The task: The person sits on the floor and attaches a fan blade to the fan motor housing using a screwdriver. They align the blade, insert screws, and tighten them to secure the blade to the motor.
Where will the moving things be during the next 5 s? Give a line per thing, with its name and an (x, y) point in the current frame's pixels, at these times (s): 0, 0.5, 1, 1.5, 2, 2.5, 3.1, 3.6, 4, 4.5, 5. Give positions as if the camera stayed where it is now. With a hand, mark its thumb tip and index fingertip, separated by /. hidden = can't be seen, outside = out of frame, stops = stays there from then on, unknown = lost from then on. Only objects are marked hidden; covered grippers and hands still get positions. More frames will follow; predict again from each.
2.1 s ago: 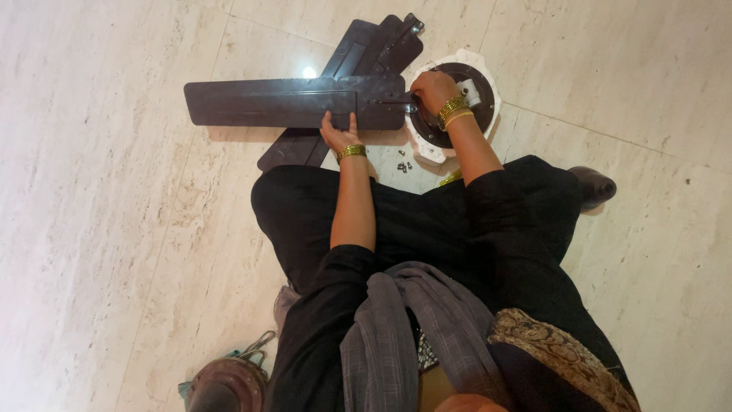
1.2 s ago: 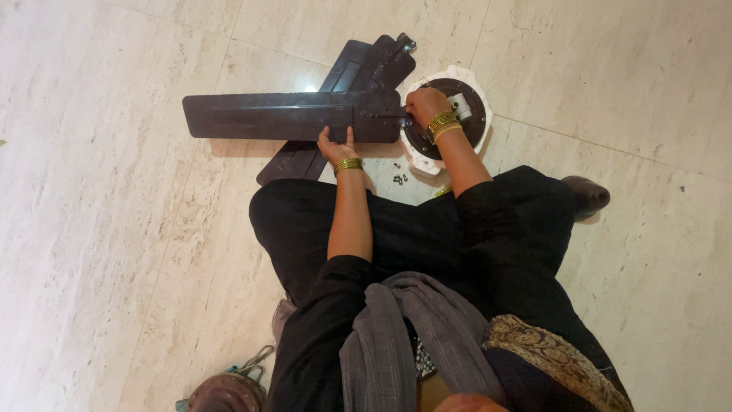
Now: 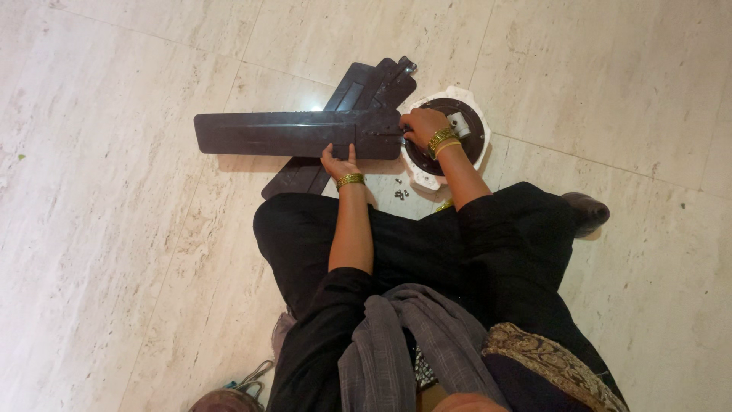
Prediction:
right hand: (407, 136)/(404, 129) (409, 119)/(406, 115) (410, 122)/(408, 119) (410, 125)/(409, 122) (409, 124)/(409, 120) (410, 125)/(409, 120) (406, 127)/(410, 123) stops

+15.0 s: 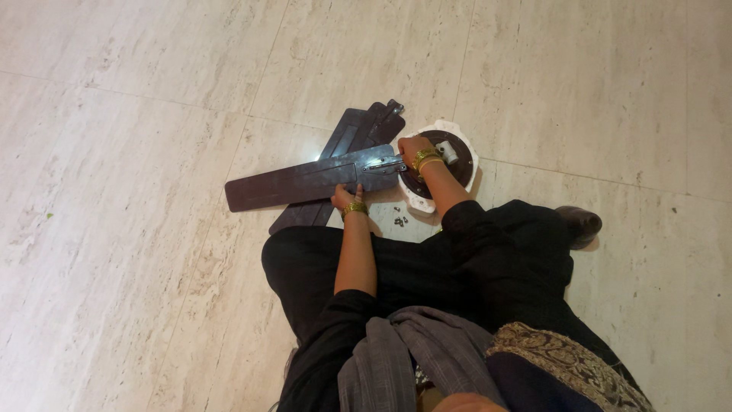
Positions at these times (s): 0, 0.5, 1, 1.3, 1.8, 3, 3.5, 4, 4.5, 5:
dark brown fan blade: (312, 181) (311, 181) (312, 181) (308, 187) (307, 188) (313, 185) (319, 183) (316, 178) (304, 170) (304, 169)
left hand: (341, 180)/(340, 184) (342, 180)/(339, 184) (343, 182)/(338, 185) (340, 182)/(341, 182) (332, 190)/(332, 190) (338, 186)/(339, 189) (331, 196)/(337, 195) (322, 195)/(337, 186) stops
right hand: (402, 153)/(400, 151) (402, 155)/(405, 150) (403, 158)/(406, 154) (374, 179)/(361, 161) (519, 257)/(435, 251) (418, 233)/(415, 219) (417, 223)/(414, 223) (408, 231)/(407, 230) stops

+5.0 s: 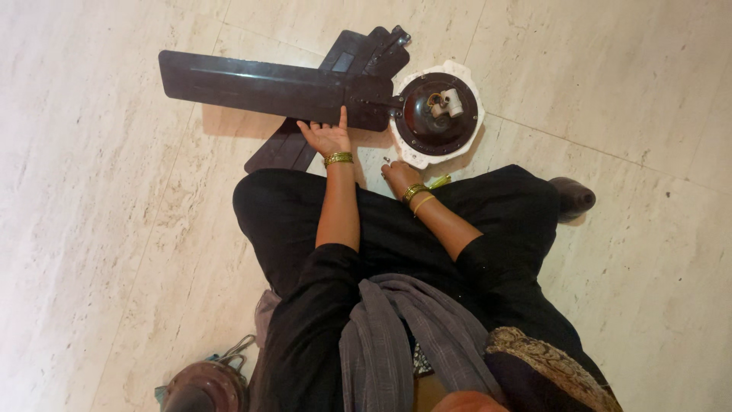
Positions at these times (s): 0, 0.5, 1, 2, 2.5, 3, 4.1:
small metal screw: hidden (386, 160) (398, 113) (397, 113) (397, 114) (407, 111) (402, 109)
right hand: (388, 176)/(388, 174) (393, 174)/(389, 174) (402, 126)/(400, 127) (395, 122)/(398, 123) (394, 124)/(398, 123) (412, 114)/(410, 110) (409, 112)/(403, 111)

